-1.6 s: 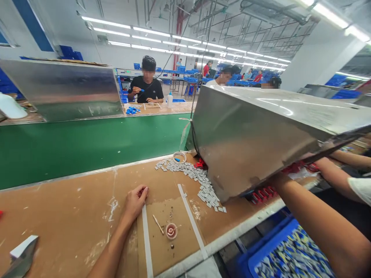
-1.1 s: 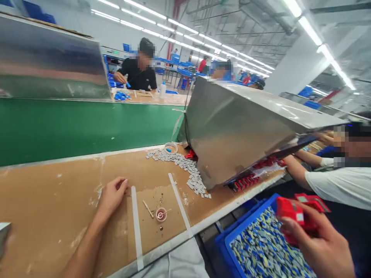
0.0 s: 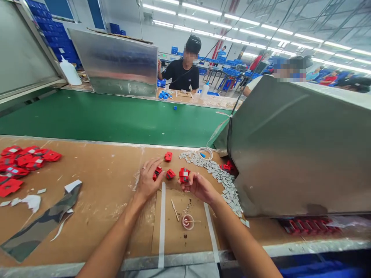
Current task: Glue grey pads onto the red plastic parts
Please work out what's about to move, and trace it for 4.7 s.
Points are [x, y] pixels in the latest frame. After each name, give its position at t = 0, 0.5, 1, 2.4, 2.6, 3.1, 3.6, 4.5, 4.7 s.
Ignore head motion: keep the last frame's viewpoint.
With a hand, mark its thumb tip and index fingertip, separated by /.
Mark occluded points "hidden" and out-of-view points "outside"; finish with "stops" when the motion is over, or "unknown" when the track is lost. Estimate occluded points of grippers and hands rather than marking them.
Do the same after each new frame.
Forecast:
red plastic part: [184, 175] [183, 183] [180, 182] [184, 190] [184, 190] [184, 190] [181, 188] stops
thin wooden glue stick: [194, 222] [194, 222] [194, 220] [190, 185] [189, 186] [190, 186] [193, 224] [194, 221] [194, 221]
left hand: [164, 172]/[165, 162] [178, 187]/[185, 177] [183, 186]/[182, 179] [183, 193]/[186, 189] [184, 193]/[186, 189] [183, 194]/[185, 189] [183, 192]/[183, 188] [182, 190]/[184, 181] [182, 189]/[184, 177]
right hand: [197, 173]/[192, 185] [194, 187]/[187, 192] [197, 226]/[192, 223] [195, 185]/[196, 189] [193, 186]/[194, 190] [193, 185]/[194, 188] [197, 231]/[193, 226] [207, 173]/[203, 175] [207, 172]/[202, 174]

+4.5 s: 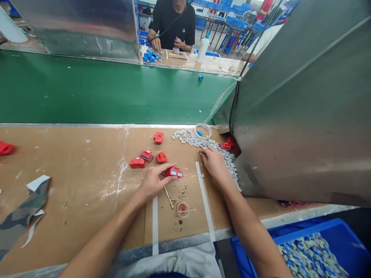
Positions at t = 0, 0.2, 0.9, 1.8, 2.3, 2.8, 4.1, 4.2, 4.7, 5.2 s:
red plastic part: [174, 172] [174, 172] [176, 177] [176, 180] [176, 182] [176, 177] [181, 174] [181, 174] [178, 173] [176, 176]
small grey pad: [202, 151] [202, 151] [184, 173] [180, 177] [178, 176] [176, 175] [182, 175] [183, 175] [180, 172] [176, 176]
left hand: [175, 176]/[177, 166] [174, 175]/[176, 161] [176, 180]/[179, 172] [172, 181]/[178, 176] [172, 179]/[179, 177] [169, 177]/[179, 174] [175, 178]/[174, 181] [175, 178]/[174, 180] [175, 177]/[175, 174] [175, 182]/[179, 170]
right hand: [203, 154]/[199, 155] [203, 153]/[197, 155] [182, 173]/[182, 175] [181, 178]/[182, 183] [178, 180]/[179, 182] [180, 179]/[174, 170] [174, 182]/[179, 176] [175, 181]/[179, 176] [175, 177]/[176, 173] [177, 174]/[180, 179]

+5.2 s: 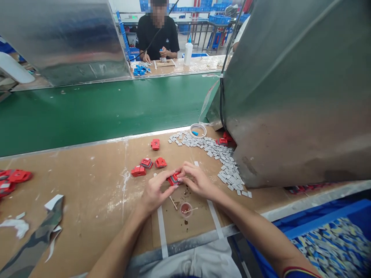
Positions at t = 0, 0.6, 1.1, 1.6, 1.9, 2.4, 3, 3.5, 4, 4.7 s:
red plastic part: [173, 179] [294, 198] [288, 192] [288, 192] [288, 192] [288, 192] [288, 192] [288, 192] hidden hidden
red plastic part: [161, 163] [162, 167] [163, 174] [162, 181] [163, 181] [158, 176] [158, 173] [171, 179] [174, 181] [175, 181]
thin wooden glue stick: [191, 209] [191, 209] [191, 209] [186, 211] [186, 213] [191, 207] [188, 211] [191, 208] [180, 177] [180, 177]
left hand: [175, 185]/[176, 173] [167, 169]/[164, 164] [161, 169]/[163, 163] [174, 185]/[170, 174] [173, 185]/[172, 169] [163, 181]/[159, 176] [160, 176]/[161, 167] [175, 184]/[175, 176] [177, 185]/[177, 179] [176, 186]/[177, 180]
right hand: [174, 176]/[178, 181] [296, 198]/[293, 201] [273, 209]/[270, 206] [190, 209]/[189, 214] [186, 217]/[183, 218] [194, 208]/[192, 201] [193, 210]/[192, 215] [199, 203]/[202, 210] [187, 175]/[189, 178] [184, 177]/[186, 181]

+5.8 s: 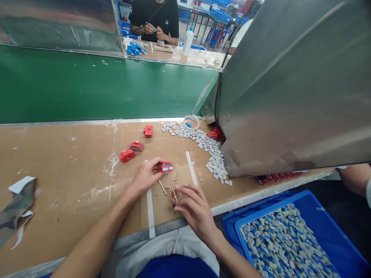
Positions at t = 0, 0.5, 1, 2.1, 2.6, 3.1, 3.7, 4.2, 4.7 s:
small grey pad: hidden [209, 165] [203, 158] [171, 162] [171, 165] [170, 167] hidden hidden hidden
left hand: [167, 171]/[168, 166] [168, 171]/[168, 166] [168, 171]/[168, 166] [166, 170]/[167, 164] [165, 172]/[170, 165] [161, 173]/[169, 166] [160, 170]/[167, 167] stops
right hand: [177, 204]/[177, 206] [211, 168]/[209, 167] [202, 156]/[201, 158] [172, 160]/[171, 165] [172, 165]/[173, 168] [173, 167]/[173, 173] [165, 168]/[167, 173] [168, 168]/[170, 173] [166, 167]/[165, 169]

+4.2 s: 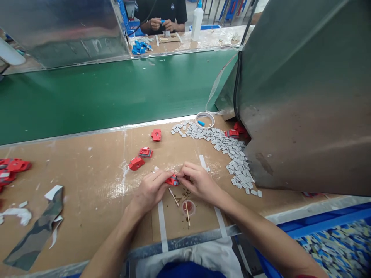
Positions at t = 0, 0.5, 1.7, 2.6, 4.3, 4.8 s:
red plastic part: [172, 181] [173, 182] [173, 170] [171, 171] [295, 194] [327, 180]
left hand: [169, 180]/[175, 176] [169, 181]/[175, 176] [170, 175]/[171, 175] [172, 176]/[172, 167] unknown
right hand: [177, 177]/[180, 183] [175, 179]/[174, 179] [173, 177]/[171, 169] [176, 172]/[174, 169] [309, 203]/[305, 202] [324, 187]/[328, 184]

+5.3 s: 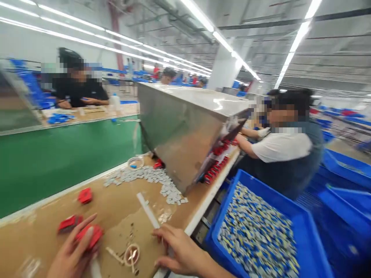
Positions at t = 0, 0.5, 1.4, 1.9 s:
red plastic part: hidden [100, 236] [88, 247] [87, 238]
thin wooden glue stick: [133, 264] [133, 264] [136, 250] [140, 248]
right hand: [154, 265]/[151, 239] [140, 271]/[134, 261] [140, 246]/[138, 251] [145, 240]/[144, 245]

